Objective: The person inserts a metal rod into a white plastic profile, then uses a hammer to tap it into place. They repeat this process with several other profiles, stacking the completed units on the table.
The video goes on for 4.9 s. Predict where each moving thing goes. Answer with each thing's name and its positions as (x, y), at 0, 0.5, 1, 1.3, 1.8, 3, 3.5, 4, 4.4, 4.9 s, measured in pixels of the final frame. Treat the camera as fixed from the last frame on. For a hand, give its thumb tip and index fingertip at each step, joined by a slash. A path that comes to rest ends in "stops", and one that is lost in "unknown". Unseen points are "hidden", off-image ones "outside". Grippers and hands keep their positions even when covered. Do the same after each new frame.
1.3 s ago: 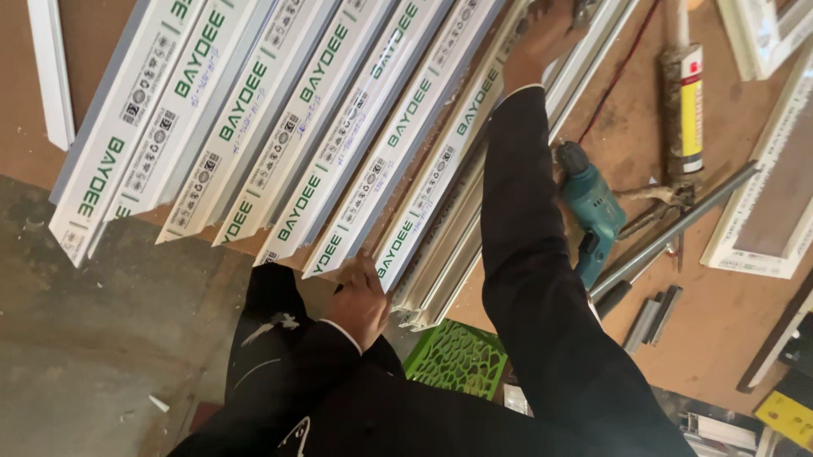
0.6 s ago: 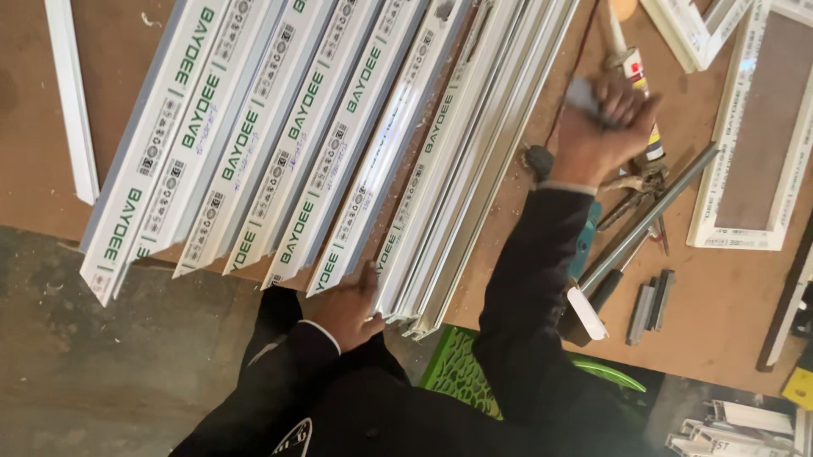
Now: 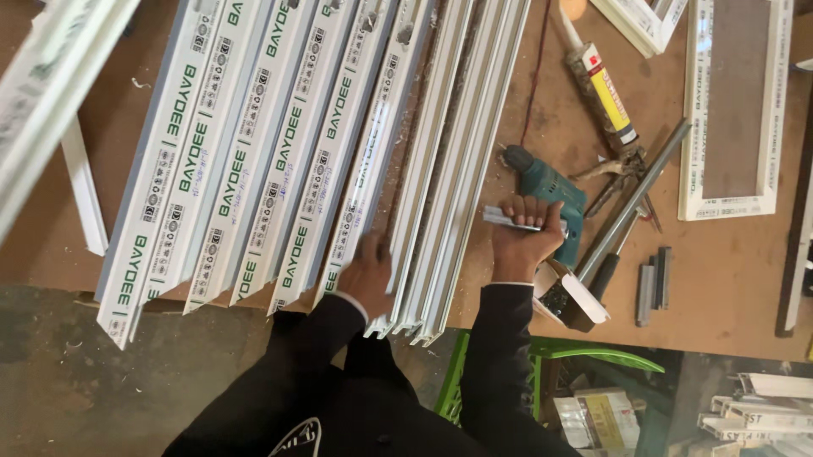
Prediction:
flat gray metal tool: (518, 221) (519, 241) (515, 234) (503, 99) hidden (521, 57) (552, 169) (481, 238) (493, 216) (469, 77)
white plastic profile: (372, 155) (372, 155) (372, 155) (387, 145) (405, 144) (420, 159) (405, 186) (391, 183) (411, 175) (403, 158)
white plastic profile: (329, 152) (329, 152) (329, 152) (329, 152) (329, 152) (329, 152) (329, 152) (329, 152) (329, 152) (353, 148)
left hand: (388, 296)/(382, 255) (413, 262)/(413, 209) (391, 243)/(385, 214) (343, 271)/(325, 234) (358, 279)/(342, 236) (372, 320)/(358, 281) (342, 323)/(348, 274) (358, 305)/(357, 262) (368, 298)/(373, 253) (292, 283)/(272, 241)
right hand: (565, 200)/(543, 226) (565, 216)/(546, 243) (568, 213)/(543, 235) (524, 74)/(516, 91) unknown

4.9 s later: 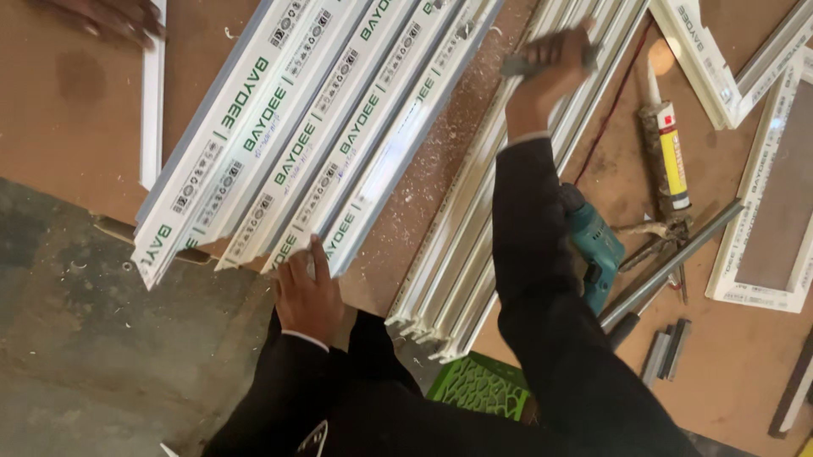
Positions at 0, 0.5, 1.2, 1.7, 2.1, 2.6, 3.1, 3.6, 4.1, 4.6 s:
flat gray metal tool: (544, 62) (554, 0) (512, 62) (503, 53) (519, 98) (543, 167) (525, 221) (516, 231) (501, 109) outside
white plastic profile: (400, 137) (416, 138) (427, 156) (425, 148) (417, 149) (427, 150) (418, 151) (425, 167) (412, 164) (412, 164)
white plastic profile: (349, 133) (349, 133) (349, 133) (349, 133) (349, 133) (349, 133) (349, 133) (349, 133) (324, 128) (365, 106)
left hand: (329, 281)/(312, 239) (355, 301)/(325, 270) (361, 312)/(333, 282) (369, 314)/(344, 284) (368, 321)/(341, 267) (360, 313)/(351, 273) (415, 235)/(394, 172) (418, 247)/(410, 185) (294, 259)/(261, 225) (329, 280)/(308, 246)
right hand: (585, 24)/(563, 57) outside (529, 43)/(523, 52) (538, 22)/(518, 39) unknown

